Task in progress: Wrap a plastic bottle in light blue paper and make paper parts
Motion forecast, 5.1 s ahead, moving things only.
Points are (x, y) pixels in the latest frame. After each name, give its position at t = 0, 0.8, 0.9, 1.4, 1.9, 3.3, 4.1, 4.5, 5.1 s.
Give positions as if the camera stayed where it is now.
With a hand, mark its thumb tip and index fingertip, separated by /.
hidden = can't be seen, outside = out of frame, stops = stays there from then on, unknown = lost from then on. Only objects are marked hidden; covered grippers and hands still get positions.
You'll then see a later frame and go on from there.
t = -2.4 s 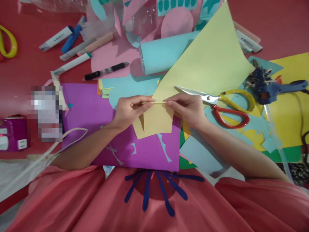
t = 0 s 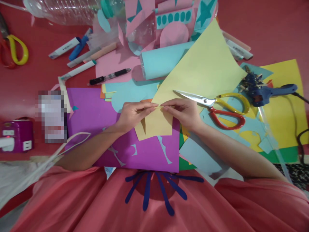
right hand: (161, 108)/(159, 109) (160, 109)/(160, 107) (160, 108)/(160, 110) (161, 109)/(161, 113) (161, 108)/(161, 113) (161, 108)/(159, 113) (162, 106)/(160, 113) (163, 108)/(163, 114) (161, 108)/(161, 112)

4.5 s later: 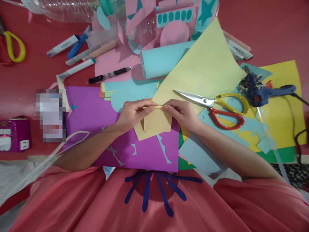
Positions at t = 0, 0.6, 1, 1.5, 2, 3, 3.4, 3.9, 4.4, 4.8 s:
small pale yellow paper piece: (158, 117) (156, 116) (158, 115) (158, 116) (158, 115) (167, 116) (169, 122) (166, 115) (168, 111) (168, 111)
left hand: (156, 108)/(157, 106) (155, 108)/(156, 105) (154, 108)/(157, 106) (155, 108)/(156, 105) (157, 109)/(157, 104) (157, 120)/(163, 114) (160, 142)/(168, 100) (160, 137)/(163, 99) (163, 133)/(166, 101) (164, 134)/(167, 100)
right hand: (162, 107)/(162, 114) (161, 108)/(161, 112) (161, 107)/(162, 114) (160, 108)/(160, 111) (161, 109)/(162, 113) (162, 108)/(159, 110) (161, 117)/(158, 115) (166, 111)/(154, 112) (158, 113)/(158, 107) (157, 116)/(158, 109)

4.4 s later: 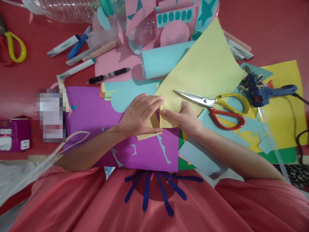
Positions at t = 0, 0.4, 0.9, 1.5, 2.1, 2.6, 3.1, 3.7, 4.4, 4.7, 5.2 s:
small pale yellow paper piece: (168, 111) (168, 111) (167, 111) (166, 111) (165, 109) (165, 111) (164, 111) (165, 111) (162, 111) (162, 109) (159, 109)
left hand: (163, 133)/(166, 101) (164, 134)/(167, 100) (163, 130)/(164, 98) (164, 131)/(164, 98) (163, 132)/(160, 93) (165, 132)/(161, 97) (164, 133)/(161, 96) (164, 130)/(165, 98) (164, 131)/(161, 95) (164, 131)/(160, 92) (163, 129)/(158, 91)
right hand: (158, 113)/(158, 107) (157, 116)/(158, 109) (157, 115)/(160, 115) (157, 117)/(163, 120) (158, 113)/(168, 119) (155, 120)/(164, 122) (155, 120)/(164, 127) (153, 122)/(164, 123) (154, 116)/(166, 124) (155, 113)/(165, 124) (154, 118)/(167, 123)

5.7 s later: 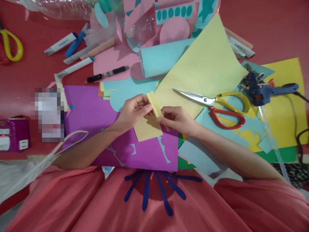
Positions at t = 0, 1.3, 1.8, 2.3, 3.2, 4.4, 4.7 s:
blue hot glue gun: (261, 92) (262, 93) hidden hidden (199, 98) stops
left hand: (156, 107)/(149, 108) (155, 107)/(149, 106) (154, 107)/(148, 107) (158, 109)/(148, 108) (158, 112)/(151, 111) stops
right hand: (152, 121)/(164, 123) (260, 102)/(261, 82) unknown

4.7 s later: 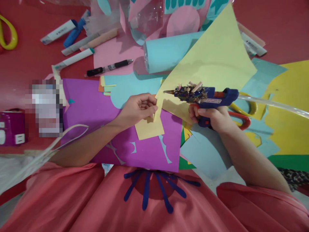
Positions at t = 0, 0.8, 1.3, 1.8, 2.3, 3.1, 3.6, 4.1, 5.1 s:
small pale yellow paper piece: (158, 106) (158, 103) (155, 99) (151, 93) (151, 94) (154, 97) (158, 103) stops
blue hot glue gun: (209, 99) (204, 105) (200, 109) (200, 111) (200, 111) (200, 110) (201, 108) (202, 108) (204, 105)
left hand: (163, 111)/(155, 108) (161, 108)/(154, 106) (159, 103)/(151, 101) (152, 95)/(145, 96) (152, 95)/(145, 96) (154, 100)/(148, 99) (159, 109)/(153, 106) stops
right hand: (195, 112)/(198, 117) (191, 117)/(195, 118) (189, 120)/(193, 120) (190, 123)/(192, 124) (189, 123)/(190, 123) (188, 122)/(190, 123) (190, 120)/(192, 121) (190, 120)/(191, 121) (193, 118)/(194, 120)

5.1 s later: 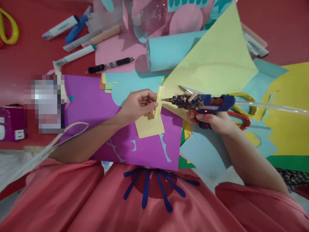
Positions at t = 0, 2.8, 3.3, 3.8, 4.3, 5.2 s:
small pale yellow paper piece: (159, 102) (158, 101) (154, 96) (157, 100) (159, 103) (162, 103)
blue hot glue gun: (205, 104) (283, 92) (290, 94) stops
left hand: (161, 107)/(154, 105) (158, 105)/(153, 103) (159, 100)/(151, 99) (164, 105)/(152, 103) (164, 107)/(155, 106) (163, 107)/(154, 104)
right hand: (193, 117)/(194, 119) (296, 89)/(270, 91) (150, 113)/(160, 109) (165, 103)/(166, 104) (162, 106)/(163, 107) (162, 107)/(163, 107)

